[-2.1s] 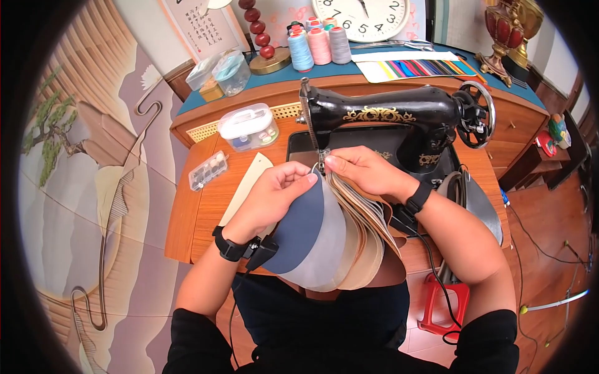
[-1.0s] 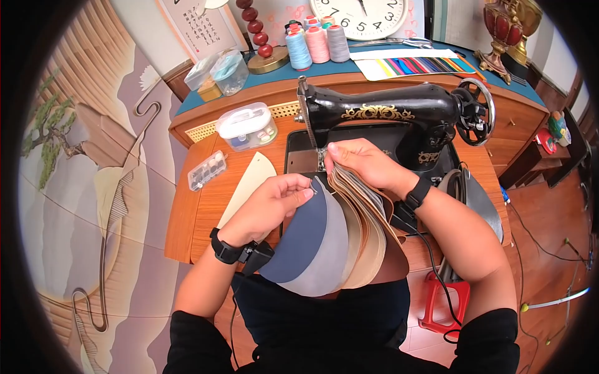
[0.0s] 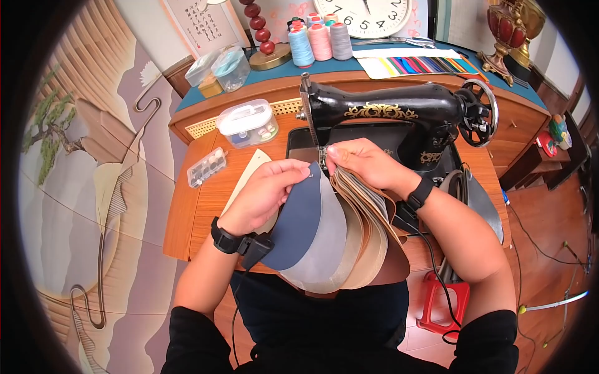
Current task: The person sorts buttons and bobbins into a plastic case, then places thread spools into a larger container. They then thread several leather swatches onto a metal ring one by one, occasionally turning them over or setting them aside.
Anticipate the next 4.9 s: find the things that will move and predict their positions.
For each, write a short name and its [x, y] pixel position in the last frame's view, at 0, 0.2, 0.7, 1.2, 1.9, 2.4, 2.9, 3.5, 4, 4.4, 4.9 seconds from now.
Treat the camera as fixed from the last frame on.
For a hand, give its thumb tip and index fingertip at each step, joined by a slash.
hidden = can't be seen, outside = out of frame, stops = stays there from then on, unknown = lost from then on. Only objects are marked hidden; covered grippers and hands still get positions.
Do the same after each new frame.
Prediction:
bunch of leather swatches on a metal ring: [371, 232] [370, 232] [370, 232] [368, 233] [351, 238] [350, 236] [352, 234] [365, 232] stops
navy blue leather swatch: [295, 223] [295, 223] [293, 214] [294, 231] [242, 200] [243, 185] stops
light gray leather swatch: [327, 240] [326, 239] [323, 232] [324, 244] [267, 207] [267, 171] stops
metallic champagne leather swatch: [351, 245] [351, 245] [348, 244] [350, 242] [324, 251] [323, 250] [324, 246] [310, 239] [303, 237] [301, 230] [303, 220]
caramel brown leather swatch: hidden hidden hidden hidden hidden hidden [360, 243] [351, 243] stops
left hand: [304, 171]/[314, 170] [310, 171]/[318, 169] [311, 167]/[318, 167] [301, 205]/[296, 207] [244, 192]/[237, 178] [312, 216]/[311, 197] [326, 206]/[324, 203] [310, 194]/[314, 199] [308, 186]/[315, 191] [299, 176]/[304, 182] [293, 164]/[300, 170]

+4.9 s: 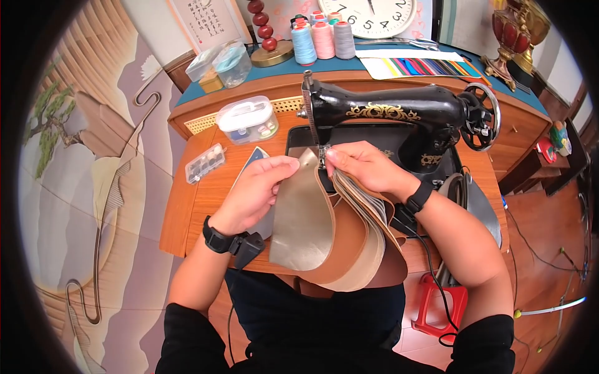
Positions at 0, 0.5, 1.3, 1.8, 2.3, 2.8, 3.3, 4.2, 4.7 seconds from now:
bunch of leather swatches on a metal ring: [365, 234] [353, 237] [350, 233] [348, 227] [349, 229] [356, 231] stops
metallic champagne leather swatch: [301, 220] [246, 200] [240, 173] stops
caramel brown leather swatch: [346, 243] [327, 250] [325, 245] [319, 232] [301, 229] [284, 225] [284, 223] [286, 231] [287, 222]
beige leather swatch: [369, 258] [366, 261] [364, 257] [362, 251] [355, 249] [346, 243] stops
left hand: [292, 163]/[299, 169] [243, 163]/[240, 154] [319, 208]/[317, 192] [327, 186]/[332, 177] [319, 188]/[318, 189] [305, 179]/[304, 183] [305, 173]/[307, 179] [311, 178]/[308, 185] [303, 170]/[302, 177]
right hand: [327, 153]/[333, 176] [326, 153]/[333, 176] [334, 143]/[334, 170] [336, 138]/[334, 163] [335, 140]/[333, 167] [338, 137]/[332, 165] [337, 139]/[334, 170] [327, 153]/[331, 177] [326, 157]/[331, 180]

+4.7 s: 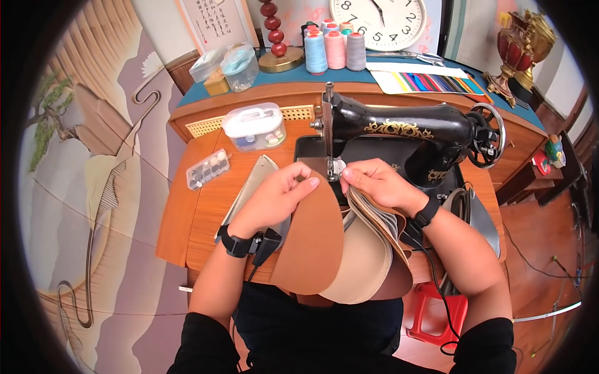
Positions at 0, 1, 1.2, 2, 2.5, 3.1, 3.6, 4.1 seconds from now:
bunch of leather swatches on a metal ring: [373, 247] [362, 240] [361, 240] [355, 244] [360, 244] [383, 239] [375, 242] [374, 242]
caramel brown leather swatch: [311, 238] [258, 184] stops
beige leather swatch: [361, 260] [353, 256] [353, 250] [343, 246] [344, 245] [333, 240] [319, 232] [319, 235]
light blue leather swatch: hidden [318, 252] [319, 251] [312, 261] [312, 261] [374, 246] [358, 261] [362, 257]
dark brown leather swatch: hidden hidden hidden [396, 252] [397, 253] [395, 259] [390, 260] [391, 265]
left hand: [319, 183]/[316, 190] [330, 200]/[333, 194] [341, 197]/[348, 191] [340, 201]/[344, 190] [334, 198]/[341, 188] [327, 190]/[324, 193] [325, 173]/[327, 183] [326, 179]/[325, 188]
right hand: [342, 171]/[345, 193] [359, 152]/[351, 178] [361, 151]/[351, 175] [358, 152]/[348, 174] [355, 154]/[346, 176] [355, 155]/[345, 178] [349, 164]/[346, 185] [347, 167]/[346, 188]

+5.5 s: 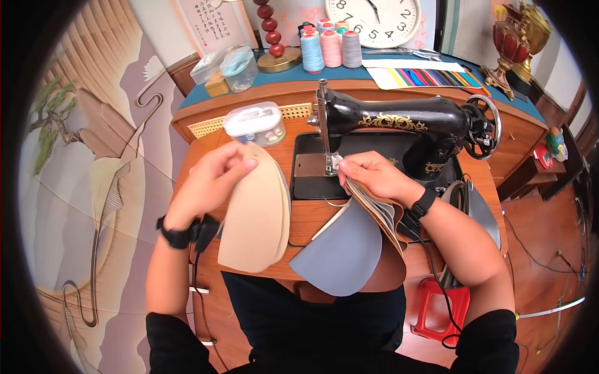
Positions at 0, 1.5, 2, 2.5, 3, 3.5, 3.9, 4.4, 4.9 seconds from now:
bunch of leather swatches on a metal ring: [362, 241] [376, 237] [376, 238] [376, 239] [376, 242] [365, 242] stops
beige leather swatch: [255, 213] [276, 228] stops
light blue leather swatch: [342, 251] [331, 232] [335, 234] [331, 237] [329, 235] [282, 215] [269, 212] [268, 214] [266, 206]
dark brown leather swatch: [389, 266] [375, 253] stops
left hand: [254, 169]/[254, 165] [306, 177]/[310, 178] [321, 167]/[325, 179] [324, 176]/[324, 187] [320, 173]/[323, 180] [265, 183]/[253, 162] [257, 191]/[253, 182] [255, 206]/[244, 190] [250, 183]/[244, 168]
right hand: [338, 164]/[343, 186] [347, 151]/[344, 178] [343, 161]/[339, 183] stops

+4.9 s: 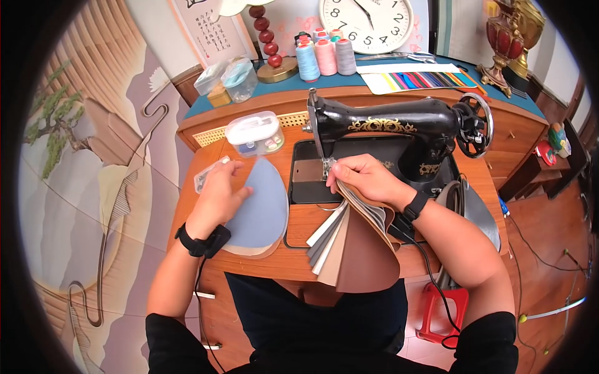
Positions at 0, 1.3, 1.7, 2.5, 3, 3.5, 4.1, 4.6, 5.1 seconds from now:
bunch of leather swatches on a metal ring: [358, 243] [357, 234] [354, 233] [360, 229] [362, 229] [367, 233] stops
light blue leather swatch: [261, 208] [262, 188] stops
dark brown leather swatch: [366, 256] [371, 241] [362, 239] [340, 235] [341, 236] [331, 237] [328, 246] [328, 244] [316, 236]
left hand: [249, 187]/[243, 173] [334, 193]/[335, 186] [336, 194]/[335, 191] [323, 184]/[328, 183] [322, 185]/[327, 180] [302, 178]/[309, 177] [307, 198]/[316, 197] [305, 193]/[313, 191] [281, 193]/[285, 189]
right hand: [331, 168]/[331, 188] [346, 147]/[332, 170] [346, 145]/[331, 170] [341, 150]/[322, 167] [339, 153]/[319, 170] [337, 156]/[322, 174] [346, 147]/[332, 176] [346, 148]/[331, 180] [338, 157]/[331, 187]

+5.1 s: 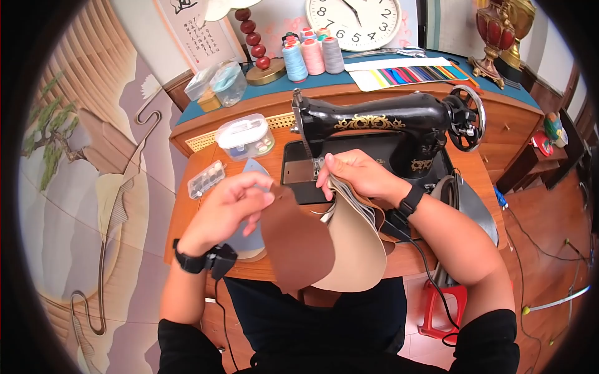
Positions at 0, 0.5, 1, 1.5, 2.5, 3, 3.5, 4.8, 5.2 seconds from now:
bunch of leather swatches on a metal ring: [356, 237] [344, 242] [344, 238] [343, 234] [342, 235] [344, 236] [343, 237] [351, 235] [349, 232]
dark brown leather swatch: [296, 239] [243, 221] [247, 195] stops
left hand: [268, 196]/[273, 191] [239, 178]/[239, 166] [309, 212]/[313, 203] [326, 206]/[329, 185] [319, 180]/[326, 178] [314, 183]/[317, 184] [313, 187]/[316, 188] [332, 213]/[336, 181] [334, 202]/[336, 179]
right hand: [325, 157]/[320, 187] [322, 159]/[319, 189] [330, 148]/[319, 176] [333, 146]/[320, 173] [329, 148]/[309, 169] [328, 151]/[310, 171] [326, 154]/[307, 170] [338, 144]/[310, 166] [341, 139]/[309, 165]

